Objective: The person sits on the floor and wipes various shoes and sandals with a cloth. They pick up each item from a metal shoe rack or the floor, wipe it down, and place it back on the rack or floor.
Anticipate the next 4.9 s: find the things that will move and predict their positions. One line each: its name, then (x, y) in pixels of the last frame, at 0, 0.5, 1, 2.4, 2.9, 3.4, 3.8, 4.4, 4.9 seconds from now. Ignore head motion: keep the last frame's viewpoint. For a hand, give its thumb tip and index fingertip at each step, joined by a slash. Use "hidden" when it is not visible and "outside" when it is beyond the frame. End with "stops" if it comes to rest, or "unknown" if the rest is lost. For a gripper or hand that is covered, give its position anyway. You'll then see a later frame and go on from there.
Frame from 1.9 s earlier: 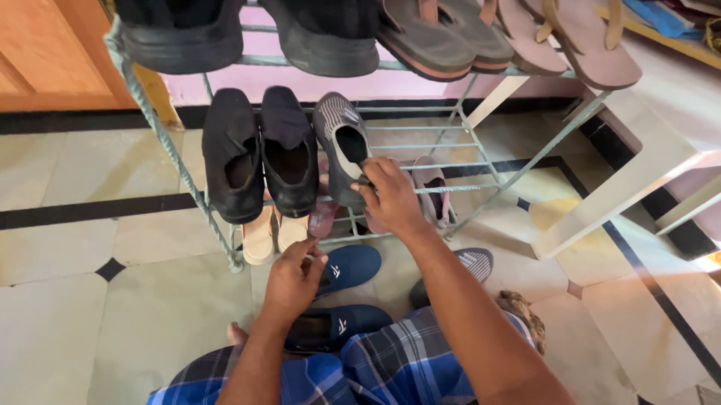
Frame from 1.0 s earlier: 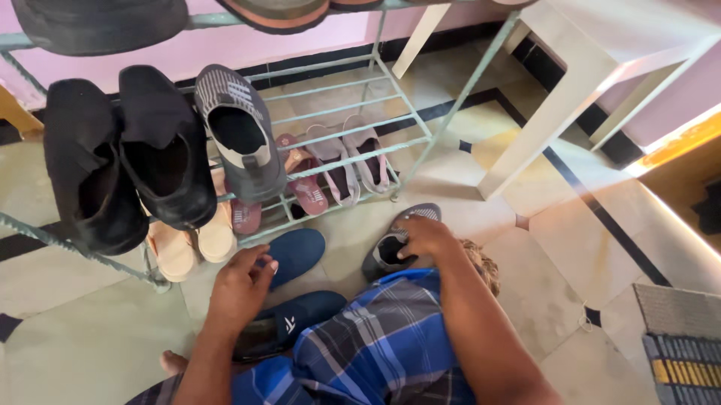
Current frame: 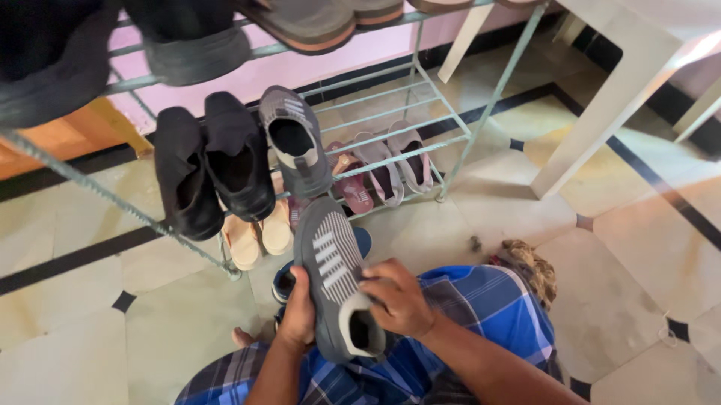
grey striped sneaker: (295, 141) (295, 141) (295, 141) (290, 132) (312, 114) (336, 94) (326, 120) (333, 120) (333, 120)
grey striped sneaker: (336, 281) (341, 295) (353, 287) (408, 156) (357, 122) (293, 129) (285, 141) stops
blue slip-on shoe: (288, 279) (288, 279) (288, 279) (288, 279) (288, 279) (288, 279) (288, 279) (307, 265) (335, 245)
left hand: (294, 268)/(336, 262) (328, 355)/(306, 267) (327, 332)/(325, 258) (327, 189)/(284, 143) (373, 178)/(355, 148) (320, 266)/(305, 240) (299, 266)/(278, 240) (280, 284)/(262, 269) (294, 269)/(288, 266)
right hand: (370, 297)/(367, 288) (396, 296)/(367, 306) (409, 289)/(349, 287) (433, 209)/(440, 205) (397, 153)/(404, 144) (305, 172)/(311, 141) (320, 189)/(338, 123) (340, 281)/(331, 261) (334, 278)/(356, 236)

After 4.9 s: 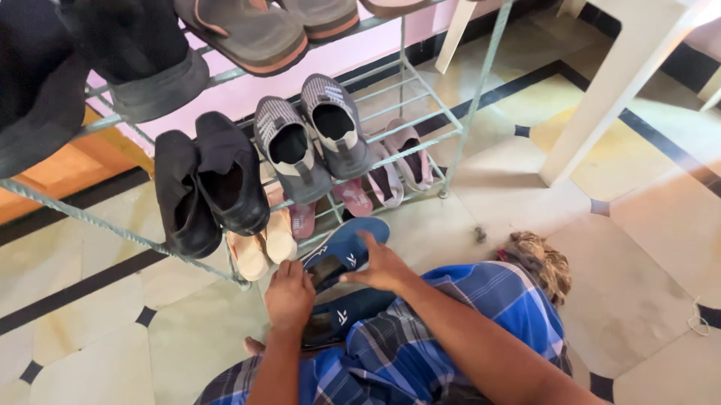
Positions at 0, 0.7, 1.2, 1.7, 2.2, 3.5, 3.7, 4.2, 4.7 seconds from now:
blue slip-on shoe: (342, 251) (342, 257) (322, 274) (340, 283) (353, 289) (516, 206) (472, 173) (404, 92) (364, 104)
left hand: (306, 274)/(300, 272) (293, 272)/(333, 271) (282, 274)/(333, 268) (300, 278)/(354, 273) (310, 278)/(357, 274) (510, 243)/(480, 183) (450, 176)/(442, 171) (334, 281)/(323, 263) (306, 324)/(307, 311)
right hand: (345, 282)/(367, 239) (368, 272)/(359, 233) (347, 300)/(330, 247) (382, 352)/(371, 313) (385, 365)/(378, 357) (424, 261)/(430, 239) (441, 250)/(442, 237) (418, 140)/(426, 135) (388, 133)/(387, 113)

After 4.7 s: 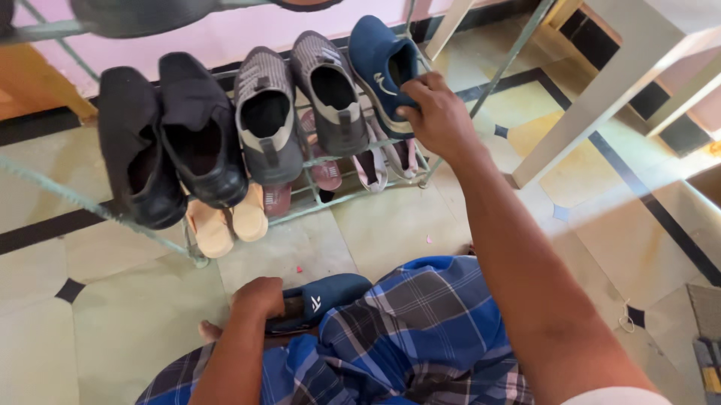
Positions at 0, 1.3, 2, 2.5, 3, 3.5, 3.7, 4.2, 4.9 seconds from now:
blue slip-on shoe: (385, 74) (425, 67) (408, 52) (405, 68) (410, 65) (396, 70) stops
blue slip-on shoe: (315, 301) (424, 219) (502, 104) (479, 74) (461, 68) (450, 62) stops
left hand: (278, 310)/(278, 295) (380, 277)/(382, 271) (435, 124)/(436, 75) (410, 108)/(409, 100) (427, 121)/(430, 88) (298, 263)/(296, 265) (299, 274)/(298, 275) (323, 286)/(317, 269) (315, 277)/(306, 262)
right hand: (403, 113)/(405, 90) (392, 318)/(444, 249) (498, 179)/(526, 130) (462, 124)/(497, 84) (452, 137)/(482, 89) (415, 182)/(411, 179) (392, 206)/(385, 203) (483, 261)/(480, 243) (354, 215)/(350, 202)

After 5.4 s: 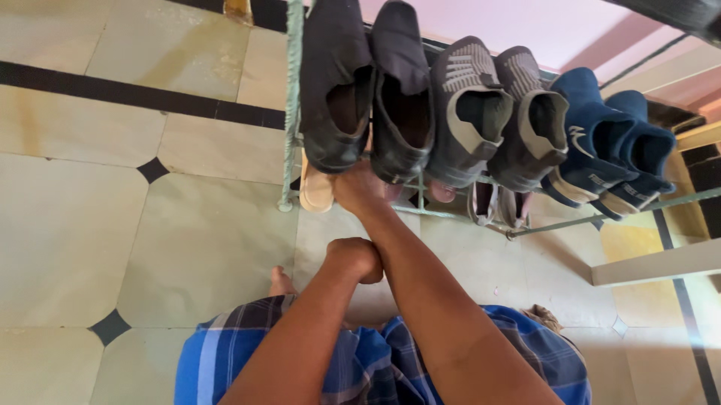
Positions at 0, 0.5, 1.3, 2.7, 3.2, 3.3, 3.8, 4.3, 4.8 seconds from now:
pair of peach sandals: (323, 183) (352, 219) (381, 277) stops
pair of maroon sandals: (417, 191) (417, 191) (407, 197) (467, 279) stops
pair of light grey-pink shoes: (499, 205) (499, 205) (499, 205) (493, 221) (533, 280) stops
brown and pink cloth: (543, 317) (543, 317) (543, 317) (543, 317) (543, 317) (543, 317) (585, 390) (515, 255) (491, 236)
left hand: (369, 270)/(372, 264) (400, 288)/(389, 292) (383, 278)/(372, 268) (373, 283)/(361, 279) (368, 282)/(360, 275) (366, 283)/(359, 275) (365, 287)/(355, 280) (371, 257)/(366, 213) (372, 254)/(356, 212)
right hand: (329, 176)/(334, 164) (376, 262)/(373, 249) (412, 165)/(429, 153) (525, 239)/(523, 216) (615, 326)/(625, 308) (591, 348)/(602, 328) (588, 394)/(589, 377) (544, 274)/(546, 240) (454, 231)/(451, 212)

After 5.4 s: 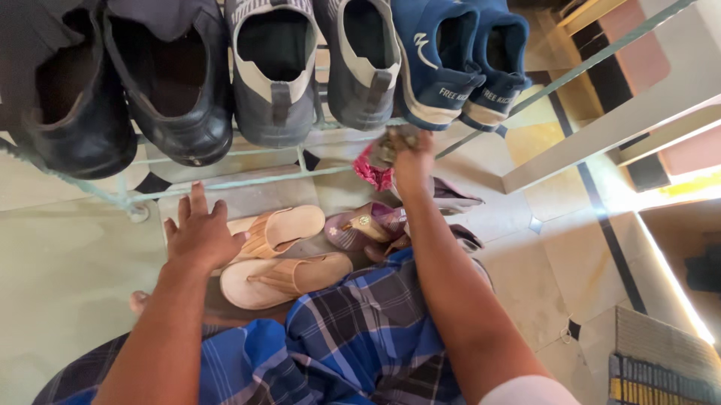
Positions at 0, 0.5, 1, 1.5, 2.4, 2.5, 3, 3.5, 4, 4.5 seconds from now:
brown and pink cloth: (385, 156) (395, 151) (278, 156) (268, 170) (33, 169) (39, 152) (176, 185) (315, 170) (375, 171) (380, 169)
left hand: (247, 238)/(221, 205) (250, 236)/(224, 204) (249, 237)/(225, 204) (244, 232)/(216, 201) (56, 196)/(59, 175) (66, 195)/(65, 181) (113, 212)/(97, 196) (218, 223)/(191, 188) (228, 229)/(201, 194) (225, 230)/(197, 194)
right hand: (384, 142)/(397, 129) (398, 150)/(400, 137) (296, 167)/(281, 149) (305, 174)/(297, 154) (97, 182)/(91, 160) (108, 189)/(105, 161) (244, 186)/(221, 156) (338, 179)/(331, 153) (377, 183)/(381, 167) (381, 161)/(392, 158)

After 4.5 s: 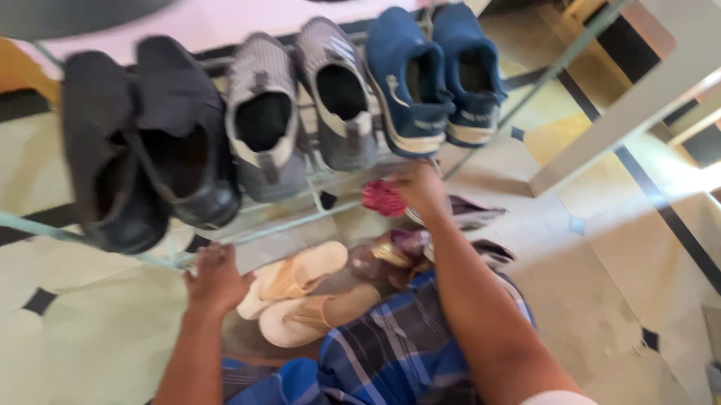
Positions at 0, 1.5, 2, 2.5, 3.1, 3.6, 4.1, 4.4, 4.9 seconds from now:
brown and pink cloth: (386, 191) (170, 220) (324, 180) hidden hidden (428, 134) (404, 154) (421, 177) (493, 146)
left hand: (256, 273)/(228, 244) (255, 263)/(216, 233) (261, 260)/(216, 235) (267, 259)/(220, 234) (263, 262)/(218, 236) (263, 261)/(221, 236) (263, 262)/(224, 238) (268, 261)/(229, 239) (271, 261)/(226, 233)
right hand: (389, 182)/(401, 177) (196, 220)/(184, 206) (337, 152)/(330, 136) (302, 148)/(298, 128) (335, 159)/(332, 136) (420, 142)/(422, 137) (406, 188)/(408, 172) (443, 184)/(443, 176) (458, 158)/(485, 144)

